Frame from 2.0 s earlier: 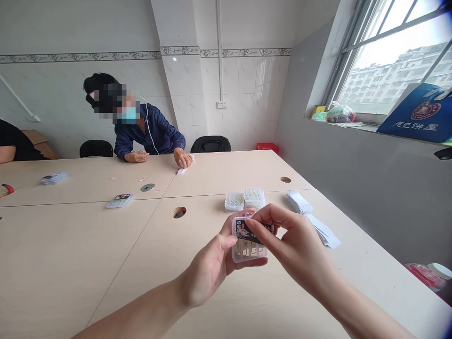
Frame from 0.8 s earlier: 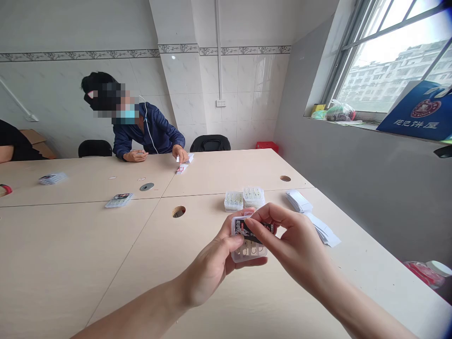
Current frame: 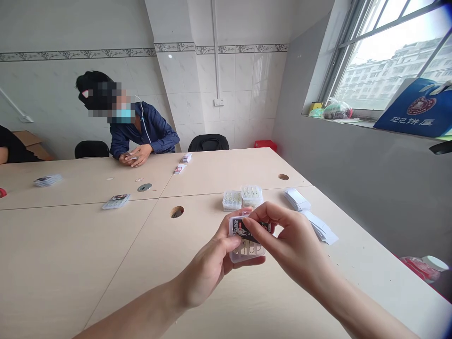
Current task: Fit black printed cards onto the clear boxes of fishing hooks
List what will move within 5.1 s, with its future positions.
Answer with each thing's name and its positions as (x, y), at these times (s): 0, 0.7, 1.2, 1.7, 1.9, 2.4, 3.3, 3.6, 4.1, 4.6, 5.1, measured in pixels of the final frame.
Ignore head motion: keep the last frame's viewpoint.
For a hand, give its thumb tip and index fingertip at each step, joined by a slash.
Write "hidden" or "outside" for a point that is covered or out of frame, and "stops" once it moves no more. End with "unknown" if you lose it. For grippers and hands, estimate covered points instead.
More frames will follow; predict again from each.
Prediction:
left hand: (239, 232)/(255, 211) (239, 231)/(255, 210) (239, 232)/(255, 211) (240, 240)/(255, 211) (239, 241)/(253, 211) (237, 229)/(254, 213) (237, 226)/(255, 212) (239, 234)/(255, 213) (240, 239)/(254, 212) (238, 225)/(256, 211) (230, 219)/(257, 213)

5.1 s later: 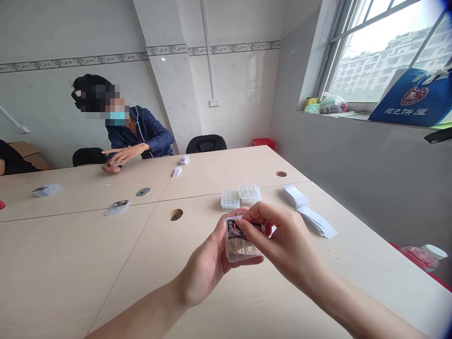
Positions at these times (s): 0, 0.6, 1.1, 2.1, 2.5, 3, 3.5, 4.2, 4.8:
clear plastic box of fishing hooks: (244, 239) (244, 240) (244, 240) (244, 238) (242, 237) (240, 236) (235, 231) (232, 228) (229, 226)
black printed card: (246, 229) (246, 229) (247, 229) (244, 228) (243, 226) (240, 224) (234, 222) (231, 219) (228, 219)
left hand: (225, 220)/(252, 212) (225, 221)/(251, 210) (225, 223)/(250, 209) (222, 219)/(248, 210) (221, 218)/(244, 208) (218, 217)/(237, 201) (213, 215)/(233, 202) (209, 214)/(231, 200) (207, 213)/(228, 198)
right hand: (243, 223)/(246, 234) (243, 221)/(246, 232) (244, 221)/(247, 231) (244, 224)/(247, 232) (246, 224)/(243, 229) (244, 223)/(236, 217) (242, 227)/(238, 224) (242, 222)/(251, 230) (243, 221)/(248, 231)

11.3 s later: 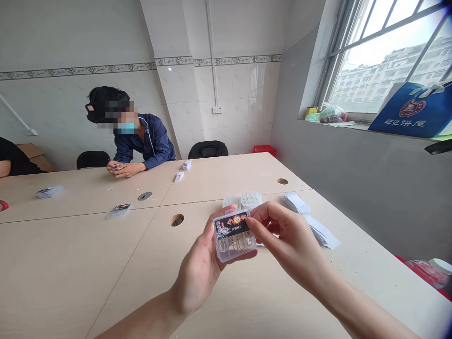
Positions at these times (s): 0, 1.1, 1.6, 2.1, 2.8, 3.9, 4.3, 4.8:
left hand: (212, 222)/(233, 208) (211, 222)/(232, 209) (210, 222)/(232, 206) (219, 233)/(231, 206) (220, 232)/(233, 209) (208, 220)/(232, 208) stops

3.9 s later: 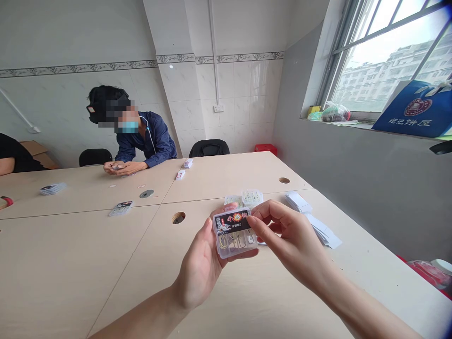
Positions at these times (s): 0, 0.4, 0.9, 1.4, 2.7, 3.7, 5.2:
right hand: (251, 216)/(255, 230) (251, 216)/(254, 231) (250, 218)/(252, 231) (249, 221)/(250, 231) (249, 222)/(246, 230) (250, 226)/(248, 232) (249, 221)/(248, 231)

